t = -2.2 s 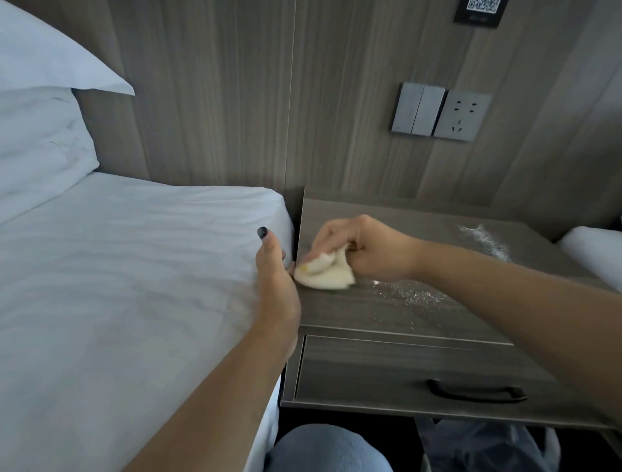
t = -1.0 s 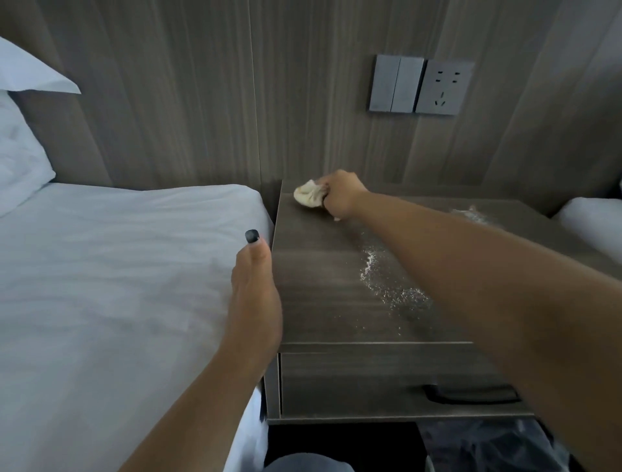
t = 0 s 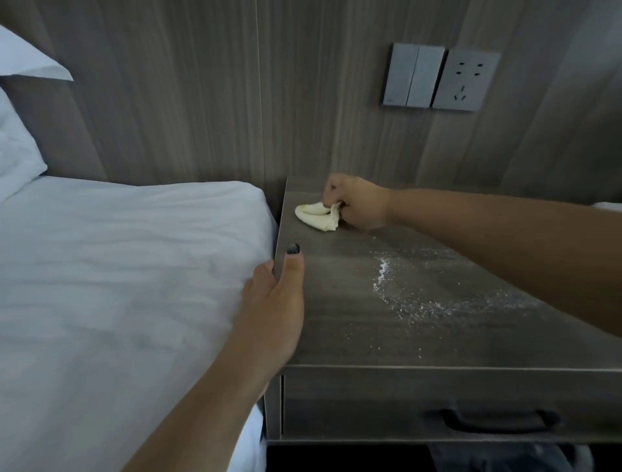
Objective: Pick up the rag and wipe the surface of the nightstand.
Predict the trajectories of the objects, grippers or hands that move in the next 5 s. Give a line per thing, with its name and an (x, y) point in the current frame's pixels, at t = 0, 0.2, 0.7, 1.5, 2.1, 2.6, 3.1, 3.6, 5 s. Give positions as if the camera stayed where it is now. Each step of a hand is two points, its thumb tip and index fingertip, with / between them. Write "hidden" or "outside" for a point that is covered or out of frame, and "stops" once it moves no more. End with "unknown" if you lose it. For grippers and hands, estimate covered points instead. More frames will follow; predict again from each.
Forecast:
cream polka-dot rag: (319, 216) (348, 267) (304, 311) outside outside outside outside outside (564, 191)
trash bin lined with a plastic bag: (505, 459) (505, 459) (505, 459) (505, 459) outside outside stops
left hand: (285, 246)/(281, 255) (284, 241)/(284, 258) (240, 249)/(264, 286) outside/(532, 463) outside outside/(450, 444) outside (458, 460)/outside (592, 293)/(561, 270)
right hand: (352, 208)/(344, 217) (381, 253)/(353, 259) (338, 293)/(290, 299) outside outside outside outside outside (579, 201)/(582, 200)

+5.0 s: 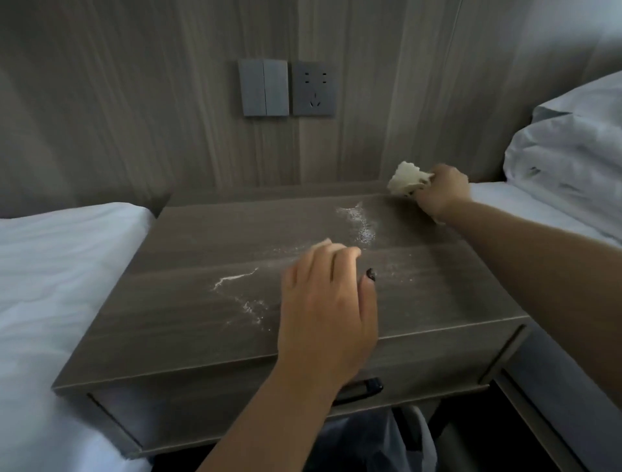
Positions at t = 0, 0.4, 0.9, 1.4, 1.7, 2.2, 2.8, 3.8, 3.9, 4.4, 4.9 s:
cream polka-dot rag: (409, 180) (370, 186) (383, 217) (410, 262) (414, 279) (418, 315) outside (464, 354) (479, 279) (399, 204) (339, 198)
trash bin lined with a plastic bag: (369, 445) (369, 445) (369, 445) (369, 445) outside (369, 467) (359, 463) (364, 449) stops
left hand: (361, 275)/(354, 257) (369, 275)/(355, 271) (394, 303)/(383, 286) outside/(352, 440) outside outside outside (330, 459)/(310, 424) (349, 415)/(346, 379) (270, 255)/(269, 217) (281, 243)/(298, 221)
right hand: (419, 188)/(425, 186) (387, 189)/(369, 189) (406, 221)/(388, 225) (434, 270)/(432, 279) (437, 285)/(431, 289) (465, 319)/(411, 311) outside/(370, 462) (483, 338)/(456, 335) (502, 268)/(483, 260) (402, 215)/(407, 215) (334, 205)/(330, 204)

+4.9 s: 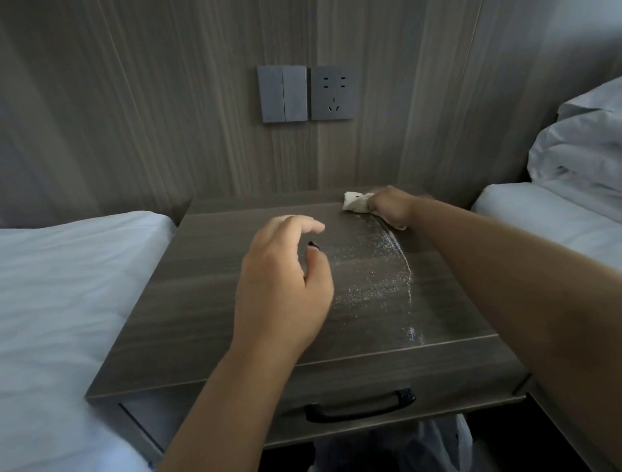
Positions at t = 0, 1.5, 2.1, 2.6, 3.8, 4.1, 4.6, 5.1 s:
cream polka-dot rag: (360, 202) (404, 285) (434, 355) outside outside (387, 470) outside outside
trash bin lined with a plastic bag: (394, 449) (378, 468) (383, 462) outside outside stops
left hand: (311, 248)/(327, 225) outside outside outside outside outside outside outside
right hand: (355, 209)/(350, 209) (422, 306)/(419, 309) (455, 375)/(431, 383) outside outside outside outside/(396, 455) outside

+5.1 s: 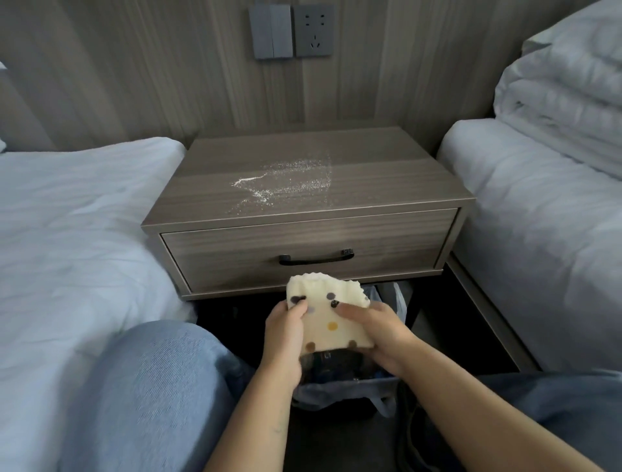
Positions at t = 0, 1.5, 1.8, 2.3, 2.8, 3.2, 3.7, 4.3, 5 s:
cream polka-dot rag: (328, 312) (331, 135) (307, 154) (323, 130) (292, 137) (273, 129) (271, 126) (242, 173) (230, 163)
left hand: (305, 302)/(313, 303) (288, 222)/(295, 238) (204, 178)/(211, 165) (207, 180)/(170, 170) (209, 175)/(170, 163) (218, 165)/(168, 148) (210, 172)/(181, 168) (195, 173)/(166, 161) (181, 194)/(165, 196)
right hand: (333, 308)/(333, 308) (340, 146)/(336, 125) (326, 153)/(305, 149) (329, 137)/(330, 124) (310, 134)/(297, 148) (286, 134)/(278, 120) (281, 130)/(276, 121) (259, 160)/(233, 167) (258, 159)/(226, 176)

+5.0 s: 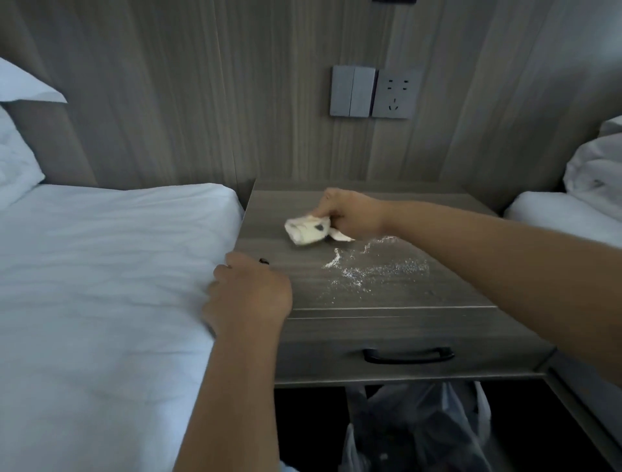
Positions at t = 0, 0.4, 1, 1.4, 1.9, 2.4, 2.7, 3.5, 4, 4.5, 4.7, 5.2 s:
cream polka-dot rag: (310, 230) (333, 267) (493, 326) (451, 296) (369, 248) (311, 285) (373, 372) (371, 206) (364, 256) (391, 319) (394, 422) (443, 232)
trash bin lined with a plastic bag: (416, 431) (416, 431) (425, 465) (391, 464) (397, 471) stops
left hand: (258, 266)/(234, 264) (309, 306)/(275, 271) (368, 451)/(335, 446) (327, 470)/(312, 471) (328, 382)/(301, 381) (289, 325)/(314, 319) (299, 329)/(321, 326) (291, 310)/(307, 340) (305, 308)/(311, 334) (321, 316)/(321, 333) (325, 316)/(320, 336) (353, 297)/(348, 313)
right hand: (340, 226)/(307, 246) (361, 253)/(320, 254) (504, 348)/(494, 362) (465, 318)/(448, 322) (402, 262)/(358, 244) (341, 271)/(300, 276) (394, 358)/(357, 364) (393, 209)/(374, 201) (397, 247)/(363, 250) (432, 306)/(383, 302) (425, 406)/(382, 398) (477, 238)/(450, 251)

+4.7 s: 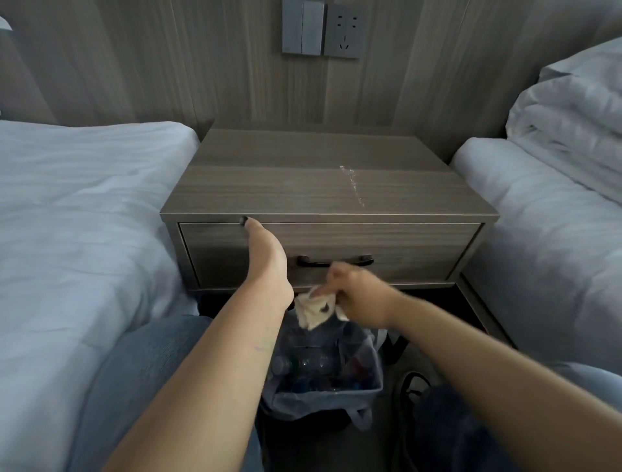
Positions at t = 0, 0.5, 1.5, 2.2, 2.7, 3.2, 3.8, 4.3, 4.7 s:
cream polka-dot rag: (317, 308) (355, 147) (342, 225) (348, 146) (312, 198) (413, 160) (318, 279) (329, 267) (322, 267)
left hand: (254, 218)/(259, 244) (278, 203)/(284, 226) (275, 207)/(272, 234) (244, 180)/(220, 227) (253, 184)/(217, 225) (275, 187)/(225, 223) (260, 186)/(236, 214) (257, 194)/(244, 215) (274, 195)/(259, 211)
right hand: (342, 296)/(309, 292) (384, 153)/(357, 162) (370, 218)/(330, 212) (358, 151)/(361, 143) (341, 198)/(313, 195) (417, 158)/(429, 157) (345, 285)/(314, 268) (342, 275)/(327, 250) (335, 282)/(322, 256)

